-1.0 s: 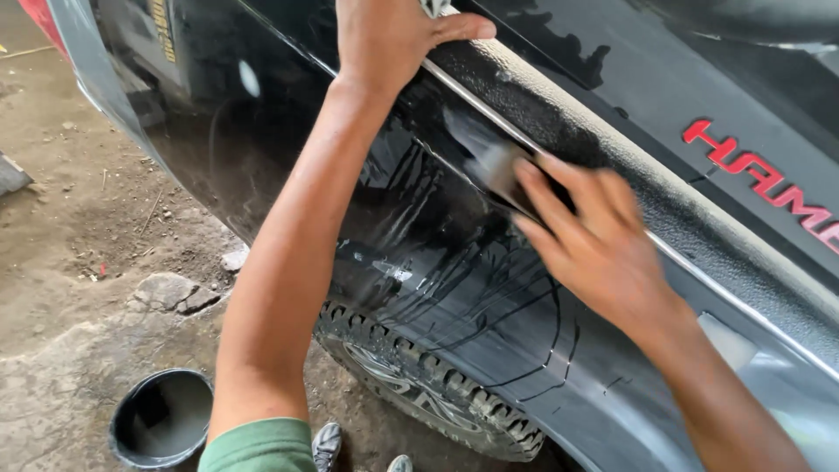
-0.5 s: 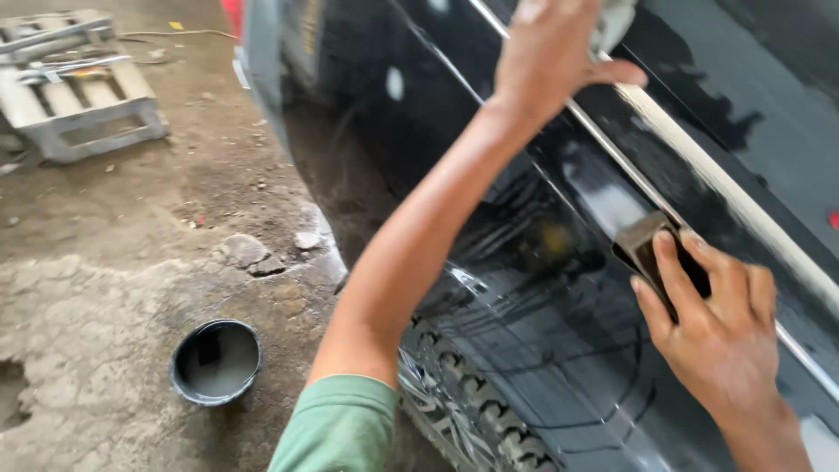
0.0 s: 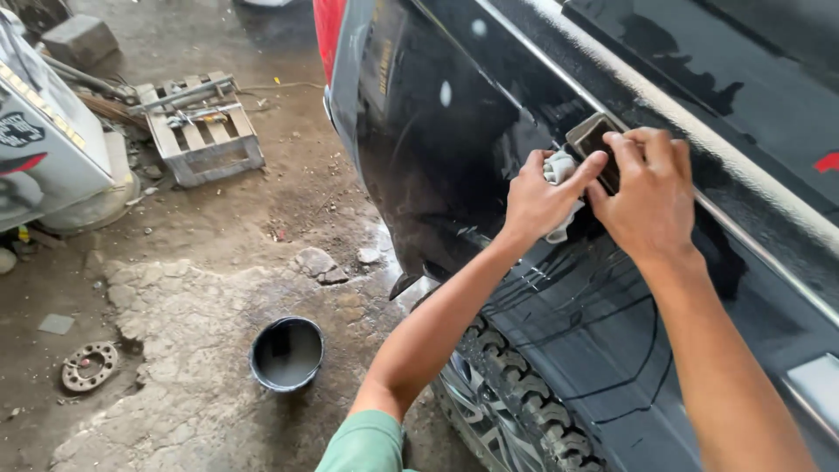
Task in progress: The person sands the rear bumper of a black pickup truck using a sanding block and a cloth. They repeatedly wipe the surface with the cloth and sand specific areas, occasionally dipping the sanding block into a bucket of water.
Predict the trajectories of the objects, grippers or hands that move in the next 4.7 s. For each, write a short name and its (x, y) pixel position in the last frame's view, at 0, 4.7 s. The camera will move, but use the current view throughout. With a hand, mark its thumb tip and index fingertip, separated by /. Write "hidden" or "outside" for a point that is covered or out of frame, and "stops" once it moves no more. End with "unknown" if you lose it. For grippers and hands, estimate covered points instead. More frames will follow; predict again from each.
dark sanding block wrapped in sandpaper: (600, 149) (522, 374)
crumpled light grey cloth: (561, 184) (487, 388)
left hand: (599, 164)/(559, 164) (513, 369)/(504, 353)
right hand: (594, 178)/(609, 140) outside

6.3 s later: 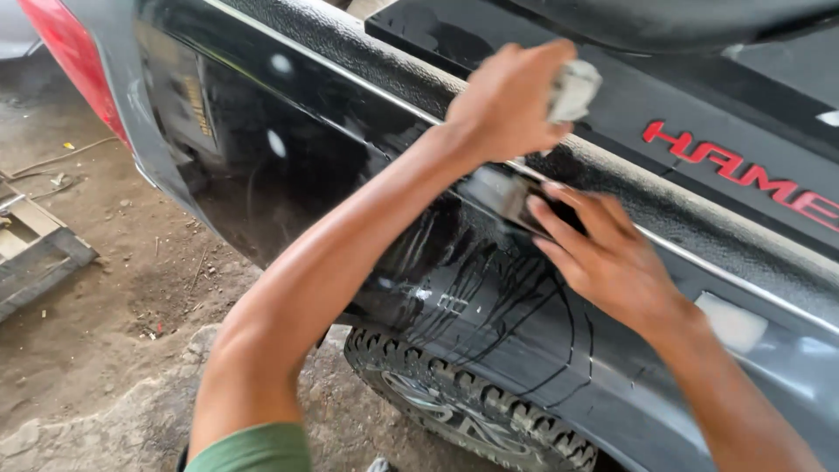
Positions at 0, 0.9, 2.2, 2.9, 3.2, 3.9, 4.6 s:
dark sanding block wrapped in sandpaper: (540, 207) (490, 194) (491, 224) (442, 184) (445, 282) (606, 298) (493, 267)
crumpled light grey cloth: (573, 90) (432, 69) (423, 65) (313, 108) (426, 335) (617, 349) (674, 170)
left hand: (563, 125)/(566, 66) (469, 84)/(423, 23) (457, 68)/(412, 28) (351, 99)/(311, 70) (416, 306)/(419, 285) (549, 335)/(520, 266) (491, 241)/(468, 233)
right hand: (524, 242)/(522, 200) (490, 224)/(481, 185) (497, 255)/(486, 215) (451, 223)/(440, 185) (452, 316)/(441, 269) (603, 371)/(657, 242) (692, 199)/(665, 174)

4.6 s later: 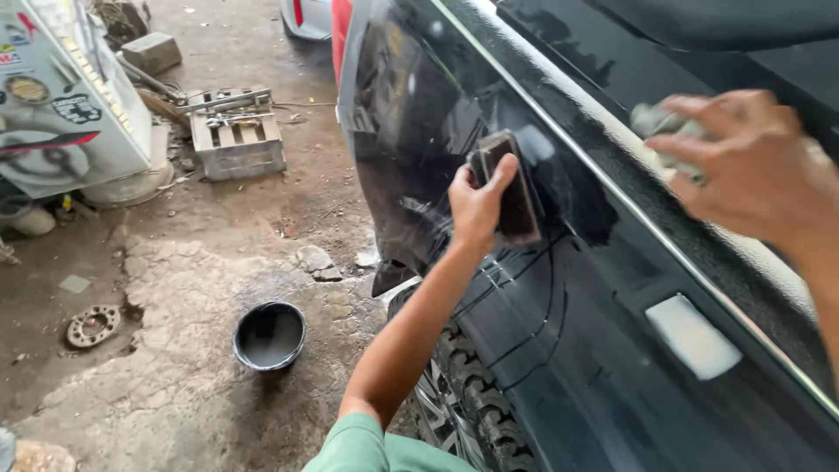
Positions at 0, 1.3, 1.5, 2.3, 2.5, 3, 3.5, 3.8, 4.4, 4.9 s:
dark sanding block wrapped in sandpaper: (506, 187) (529, 160) (559, 155) (570, 163) (569, 163) (555, 165) (550, 170) (549, 167) (371, 260) (212, 288)
crumpled light grey cloth: (670, 134) (640, 182) (620, 192) (626, 189) (623, 188) (659, 130) (659, 132) (660, 134) (517, 175) (443, 197)
left hand: (507, 154)/(501, 158) (522, 118)/(500, 118) (548, 122)/(542, 108) (579, 147)/(574, 130) (581, 147)/(581, 136) (556, 132)/(524, 140) (549, 121)/(514, 119) (564, 145)/(523, 117) (360, 236)/(365, 224) (211, 255)/(233, 251)
right hand: (683, 168)/(660, 135) (609, 196)/(639, 169) (586, 233)/(626, 184) (589, 229)/(631, 184) (587, 231)/(629, 187) (636, 158)/(664, 147) (635, 163)/(662, 153) (639, 166)/(660, 154) unknown

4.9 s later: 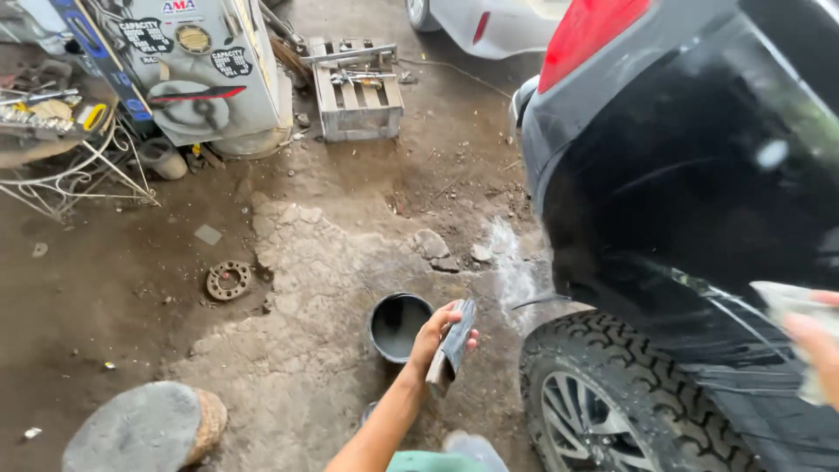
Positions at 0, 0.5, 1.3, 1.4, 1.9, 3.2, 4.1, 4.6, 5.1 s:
dark sanding block wrapped in sandpaper: (452, 345) (377, 282) (336, 147) (343, 142) (367, 104) (391, 93) (389, 84) (411, 67) (398, 74)
crumpled light grey cloth: (797, 321) (575, 241) (331, 152) (341, 144) (384, 105) (408, 78) (403, 69) (428, 53) (420, 63)
left hand: (457, 311)/(465, 300) (373, 254)/(383, 249) (349, 126)/(351, 120) (355, 122)/(357, 118) (377, 84)/(374, 85) (402, 75)/(394, 76) (399, 63)/(387, 68) (427, 52)/(419, 52) (411, 62)/(406, 58)
right hand: (789, 322)/(799, 313) (558, 227)/(569, 232) (318, 161)/(345, 129) (331, 158)/(352, 129) (375, 112)/(383, 88) (603, 15)/outside outside (419, 61)/(425, 55) (444, 111)/(445, 95)

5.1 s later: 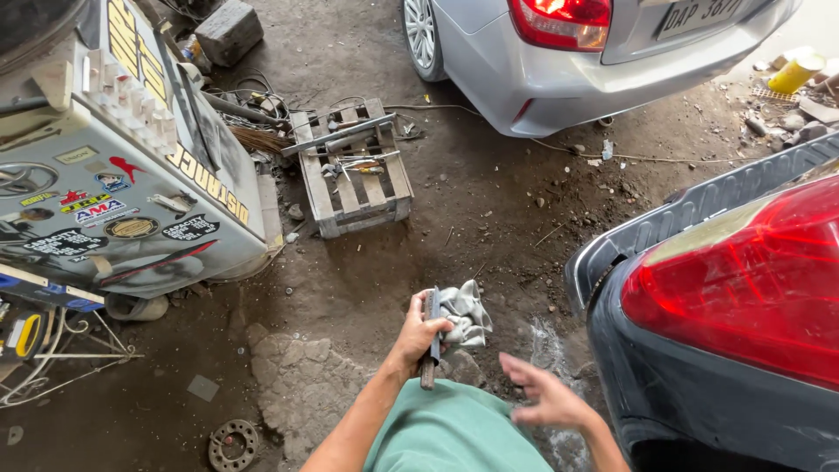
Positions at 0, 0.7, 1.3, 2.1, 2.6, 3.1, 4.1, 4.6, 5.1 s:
dark sanding block wrapped in sandpaper: (431, 338) (434, 338) (434, 340) (435, 347) (439, 352) (454, 365) (388, 379) (353, 384) (351, 384)
crumpled light grey cloth: (463, 315) (462, 318) (461, 320) (462, 328) (465, 334) (480, 347) (415, 364) (382, 372) (381, 373)
left hand: (451, 325)/(438, 294) (455, 324)/(441, 295) (454, 324)/(439, 297) (455, 334)/(441, 305) (457, 342)/(441, 313) (473, 356)/(455, 327) (406, 370)/(398, 337) (370, 377)/(367, 343) (369, 375)/(366, 342)
right hand: (513, 421)/(503, 353) (496, 450)/(492, 379) (508, 458)/(505, 399) (496, 453)/(494, 392) outside/(534, 439) outside/(528, 419) outside/(464, 453) outside/(406, 429) unknown

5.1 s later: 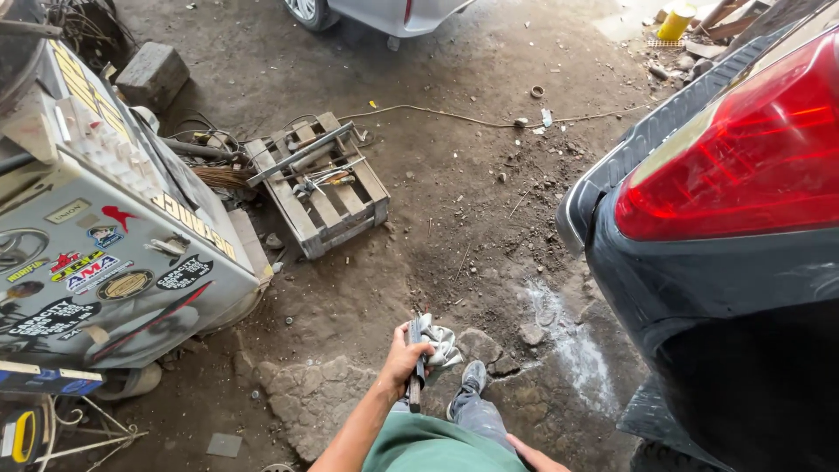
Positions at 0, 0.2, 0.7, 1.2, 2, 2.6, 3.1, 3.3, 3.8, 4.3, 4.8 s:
dark sanding block wrapped in sandpaper: (416, 363) (419, 365) (422, 362) (427, 363) (464, 383) (465, 382) (469, 381) (467, 381) (467, 381) (463, 377) (526, 455)
crumpled light grey cloth: (440, 345) (444, 346) (444, 344) (449, 345) (498, 372) (501, 374) (505, 371) (504, 372) (506, 374) (525, 403) outside
left hand: (432, 348)/(416, 323) (435, 349)/(419, 324) (439, 347)/(422, 322) (443, 349)/(427, 323) (494, 373)/(494, 343) (493, 373)/(492, 346) (497, 371)/(495, 347) (495, 371)/(493, 345) (495, 369)/(495, 350) (490, 366)/(490, 353) (557, 453)/(559, 436)

